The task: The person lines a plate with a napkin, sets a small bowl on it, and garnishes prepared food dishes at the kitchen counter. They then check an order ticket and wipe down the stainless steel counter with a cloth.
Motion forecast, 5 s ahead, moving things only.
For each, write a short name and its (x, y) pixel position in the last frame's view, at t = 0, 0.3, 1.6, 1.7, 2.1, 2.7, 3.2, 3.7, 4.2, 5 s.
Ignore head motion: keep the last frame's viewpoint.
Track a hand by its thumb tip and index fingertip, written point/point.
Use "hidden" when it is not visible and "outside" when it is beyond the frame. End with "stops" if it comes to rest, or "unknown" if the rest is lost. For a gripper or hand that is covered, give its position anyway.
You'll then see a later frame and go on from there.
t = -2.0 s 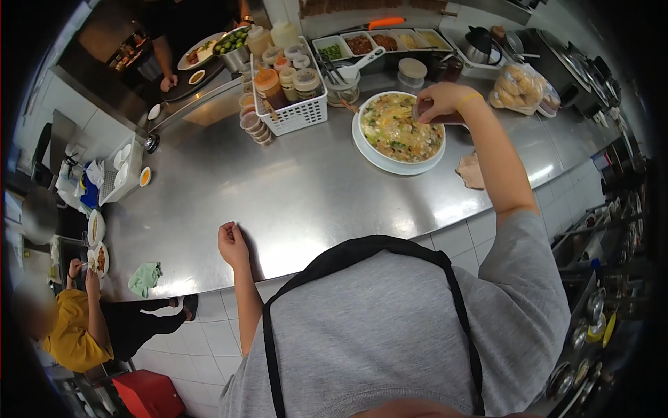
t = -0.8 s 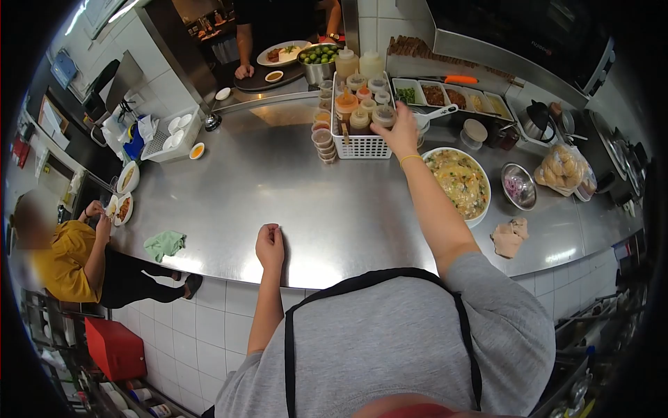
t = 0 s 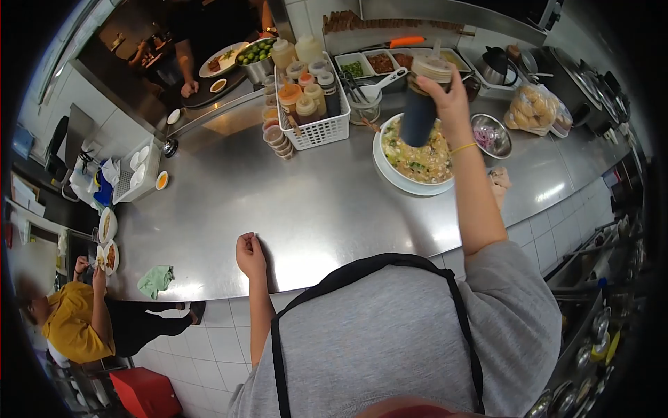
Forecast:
dark sauce squeeze bottle: (423, 99) (472, 150) (326, 82) (329, 89) (331, 103) stops
steel bowl of chopped red onion: (491, 136) (491, 136) (491, 136) (491, 136) (491, 136) (491, 136) (492, 113) stops
peach cloth: (500, 185) (500, 185) (500, 185) (500, 185) (500, 185) (500, 185) (500, 185) (483, 191) (329, 271) (294, 262)
left hand: (253, 237)/(253, 236) (253, 236)/(253, 235) (253, 237)/(253, 237) (253, 236)/(252, 236) (253, 237)/(252, 236) (254, 236)/(254, 236) (252, 236)/(252, 235) (253, 236)/(252, 235) (333, 240)/(332, 227) (265, 224)/(268, 223)
right hand: (417, 80)/(428, 64) (451, 149)/(449, 128) (311, 89)/(327, 59) (316, 96)/(331, 70) (330, 104)/(344, 76) (513, 144)/(522, 155) (491, 138)/(498, 143) (484, 172)/(490, 166) (347, 242)/(344, 235) (345, 236)/(342, 227)

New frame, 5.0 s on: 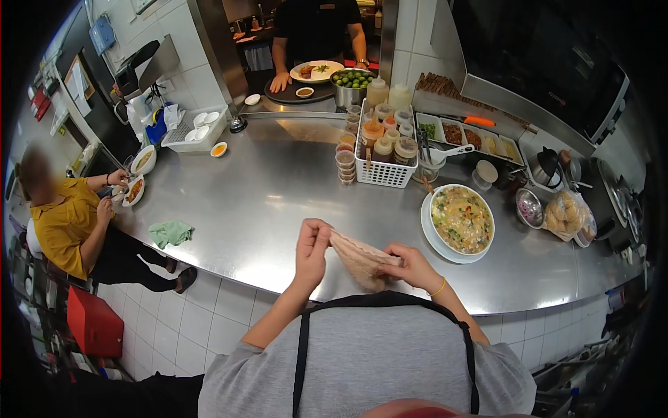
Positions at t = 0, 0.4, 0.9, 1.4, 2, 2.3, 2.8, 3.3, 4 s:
peach cloth: (363, 261) (355, 257) (359, 272) (358, 255) (371, 254) (366, 261) (371, 251) (380, 255) (371, 250)
left hand: (325, 228)/(327, 228) (291, 206)/(295, 210) (334, 261)/(335, 261) (334, 247)/(329, 245) (357, 264)/(360, 252) (351, 283)/(349, 273) (359, 246)/(354, 239) (366, 251)/(367, 245) (245, 266)/(243, 261)
right hand: (382, 267)/(382, 258) (408, 243)/(410, 237) (396, 268)/(397, 257) (391, 253)/(400, 251) (389, 261)/(392, 258) (383, 291)/(382, 280) (378, 278)/(389, 246) (391, 264)/(396, 251) (386, 256)/(376, 254)

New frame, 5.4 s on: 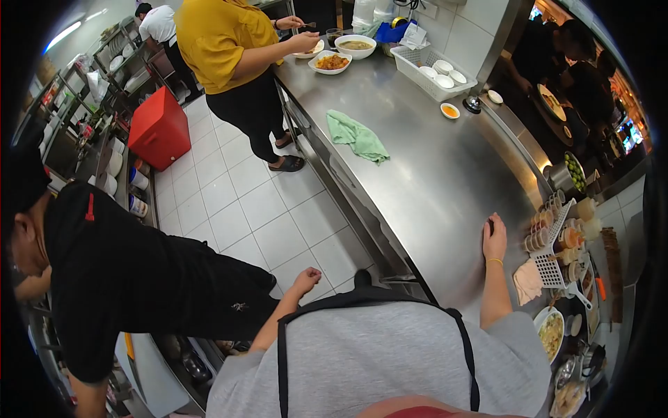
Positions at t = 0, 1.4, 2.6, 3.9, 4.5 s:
green cloth: (356, 136) (358, 79) (362, 106) stops
left hand: (322, 276)/(320, 275) (356, 81)/(361, 74) (369, 93)/(370, 85) (369, 91)/(369, 89) (370, 91)/(368, 90)
right hand: (489, 224)/(493, 217) (477, 190)/(483, 192) unknown

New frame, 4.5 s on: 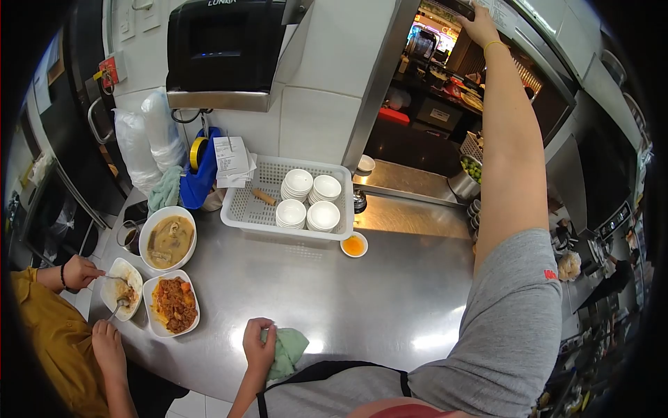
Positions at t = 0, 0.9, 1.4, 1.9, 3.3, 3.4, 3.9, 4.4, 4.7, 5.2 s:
green cloth: (286, 350) (287, 350) (287, 351) hidden (287, 351) (286, 352) (290, 356) (313, 349) (365, 361) (397, 368)
right hand: (461, 18)/(477, 3) (458, 11)/outside (456, 10)/outside (480, 24)/(490, 12) (460, 101)/(481, 77) (441, 183)/(458, 154) (342, 367)/(337, 350) (414, 370)/(425, 357) (418, 414)/(437, 407) outside

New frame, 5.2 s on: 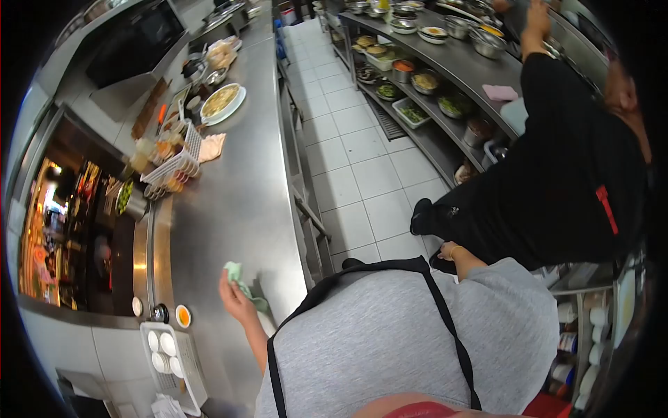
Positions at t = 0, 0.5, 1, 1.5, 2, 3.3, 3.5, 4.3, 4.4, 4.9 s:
right hand: (437, 259)/(440, 253) (410, 252)/(412, 244) (415, 255)/(417, 250) (407, 250)/(410, 245) (410, 253)/(412, 248) (532, 69)/(536, 60) (536, 33)/(540, 25) (543, 9)/(543, 0) (543, 10)/(543, 1) (532, 0)/outside

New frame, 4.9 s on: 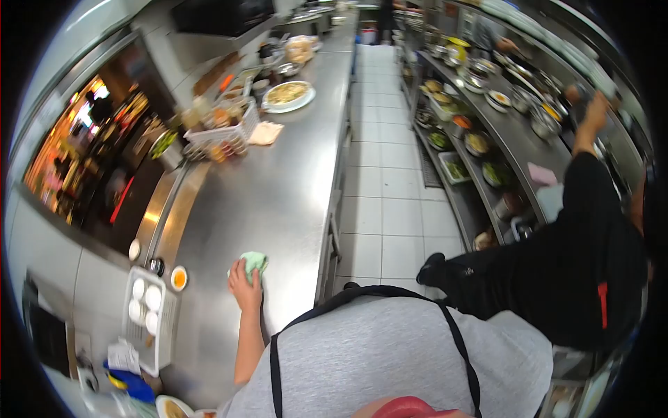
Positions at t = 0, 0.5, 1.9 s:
green cloth: (252, 265) (224, 294) (224, 294)
left hand: (255, 271)/(243, 260) (221, 237)/(219, 227) (337, 373)/(332, 368)
right hand: (597, 97)/(600, 93) (587, 120)/(594, 114) (526, 168)/(541, 145)

